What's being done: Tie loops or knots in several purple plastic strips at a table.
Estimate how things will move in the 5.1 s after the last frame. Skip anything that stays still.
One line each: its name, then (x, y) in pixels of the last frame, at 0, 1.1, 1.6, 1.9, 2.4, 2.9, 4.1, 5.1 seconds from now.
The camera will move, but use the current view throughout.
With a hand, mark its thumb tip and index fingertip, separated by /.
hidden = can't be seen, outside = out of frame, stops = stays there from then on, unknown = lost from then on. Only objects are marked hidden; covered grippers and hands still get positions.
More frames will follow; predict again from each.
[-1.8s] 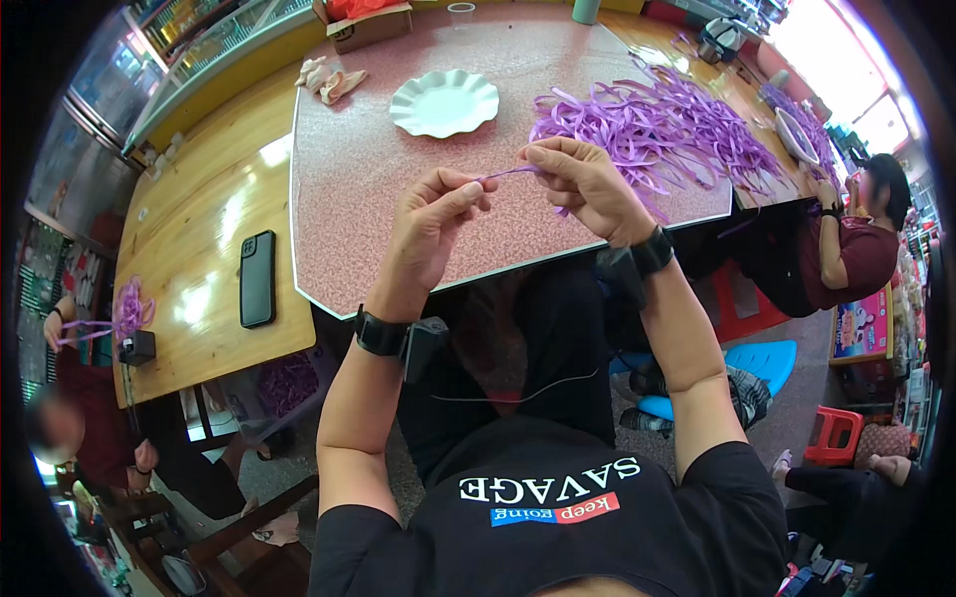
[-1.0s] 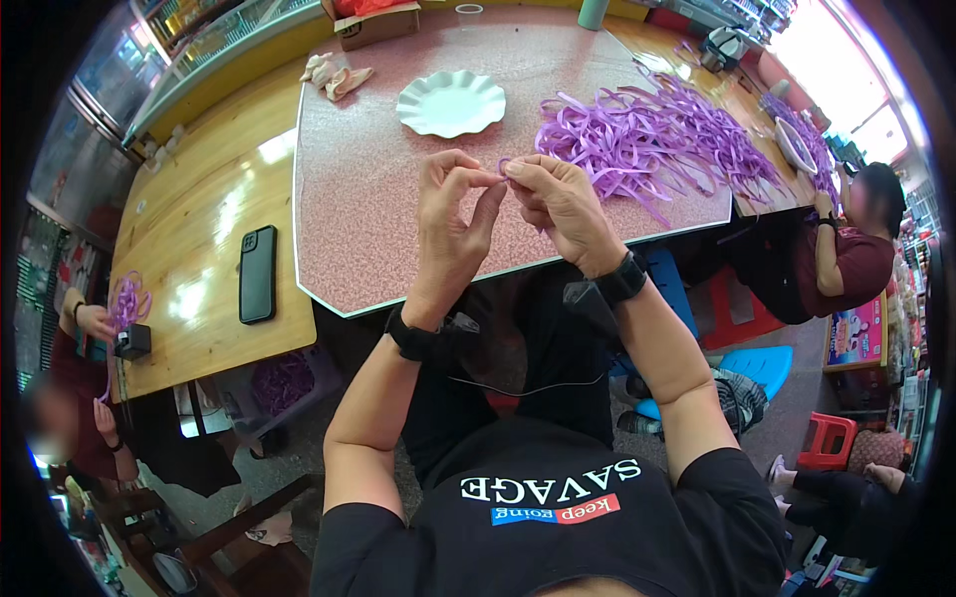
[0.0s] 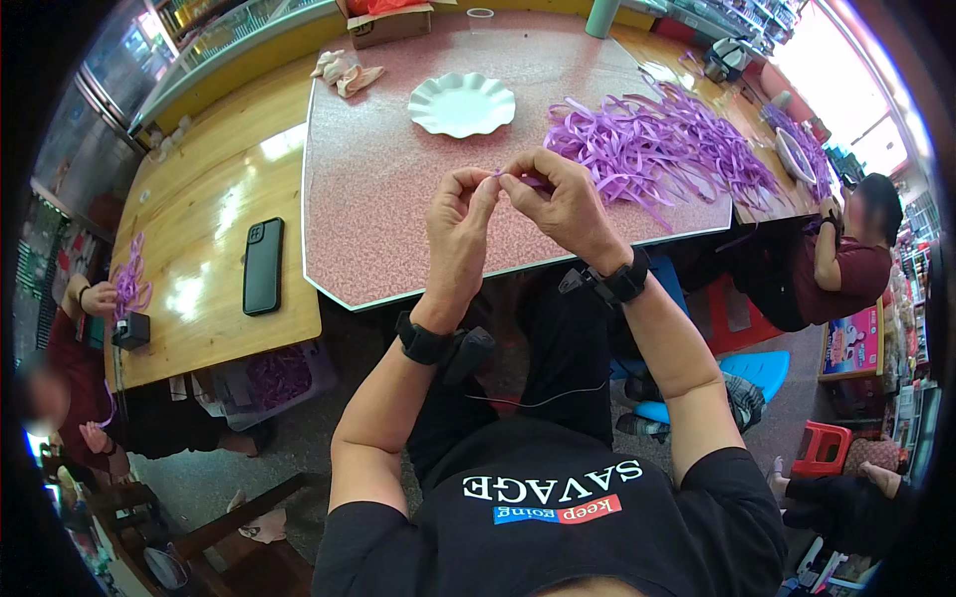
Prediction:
purple plastic strip: (515, 179) (548, 224) (554, 224) (556, 226) (557, 223) (556, 225) stops
left hand: (492, 181)/(494, 177) (500, 177)/(500, 166) (502, 185)/(491, 174) (503, 181)/(495, 171) (505, 181)/(494, 164) (514, 185)/(503, 167) (521, 193)/(517, 169) (447, 245)/(450, 250)
right hand: (507, 181)/(510, 173) (518, 158)/(514, 178) (517, 174)/(510, 177) (512, 180)/(509, 171) (518, 181)/(515, 174) (525, 181)/(522, 171) (537, 183)/(539, 178) (466, 238)/(475, 232)

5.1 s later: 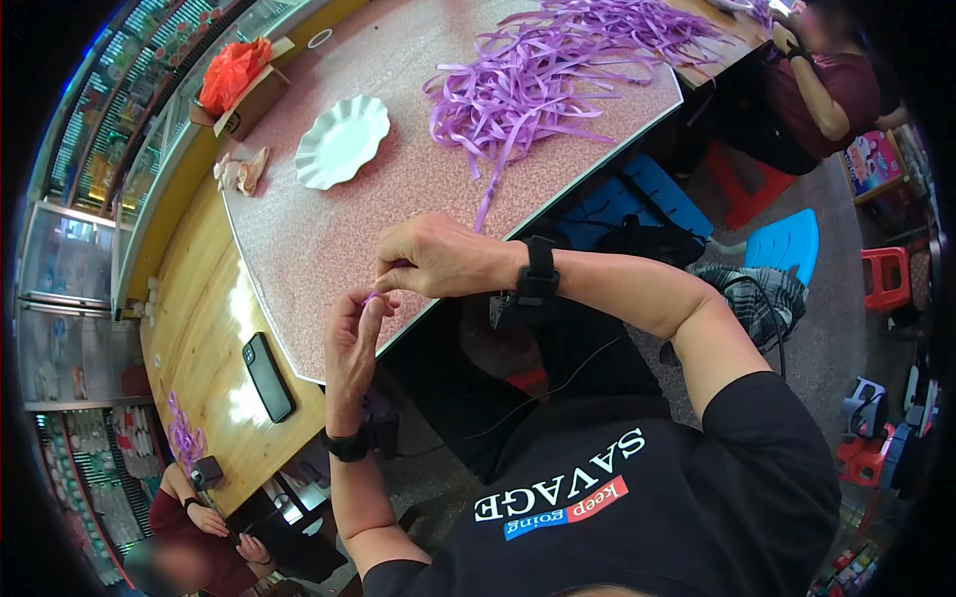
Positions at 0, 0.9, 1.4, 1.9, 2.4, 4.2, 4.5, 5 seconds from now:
purple plastic strip: (481, 218) (456, 245) (486, 240) (521, 169) (510, 234) (524, 234) (439, 234) (405, 183)
left hand: (378, 300)/(386, 299) (366, 257)/(338, 226) (423, 251)/(414, 217) (386, 247)/(388, 232) (411, 251)/(416, 244) (426, 259)/(429, 258) (424, 234)/(440, 240) (336, 241)/(352, 255)
right hand: (388, 287)/(394, 274) (485, 196)/(479, 183) (418, 231)/(416, 245) (449, 224)/(449, 205) (619, 329)/(615, 331) (625, 317)/(636, 320) (437, 251)/(418, 226) (477, 135)/(472, 128)

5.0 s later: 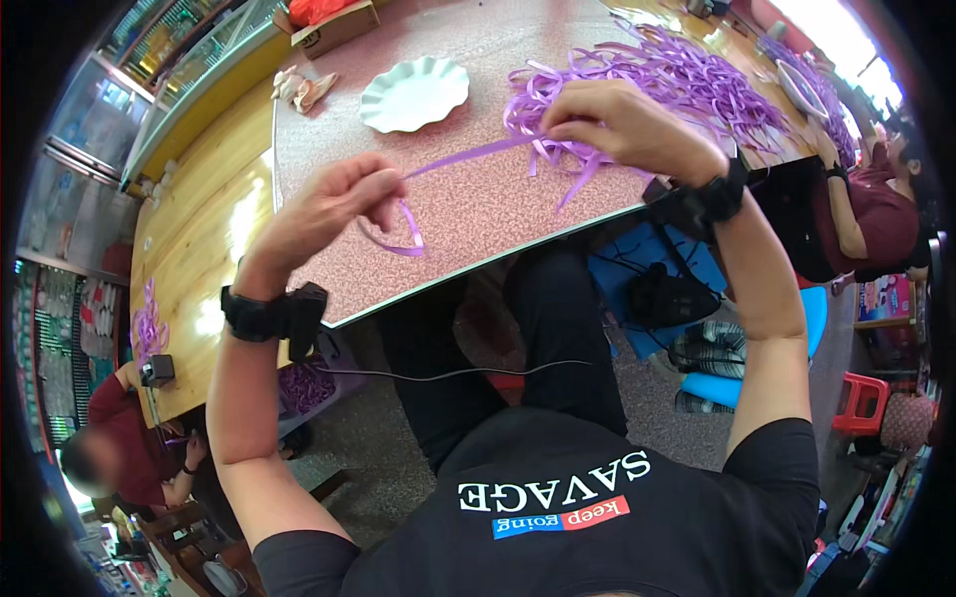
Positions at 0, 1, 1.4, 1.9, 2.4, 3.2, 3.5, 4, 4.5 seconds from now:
purple plastic strip: (478, 151) (466, 128) (529, 182) (576, 111) (478, 124) (541, 235) (530, 252) (521, 249) (510, 266)
left hand: (392, 179)/(399, 199) (266, 205)/(278, 203) (347, 177)/(344, 164) (508, 98)/(544, 81) (289, 176)/(302, 155) (481, 186)/(487, 181) (500, 201)/(494, 200) (484, 190)/(474, 174) (477, 201)/(476, 188)
right hand: (559, 135)/(556, 127) (716, 100)/(703, 89) (682, 110)/(671, 99) (651, 119)/(639, 104) (699, 110)/(695, 100) (546, 147)/(524, 133) (493, 181)/(484, 171) (498, 176)/(487, 167) (500, 179)/(487, 180)

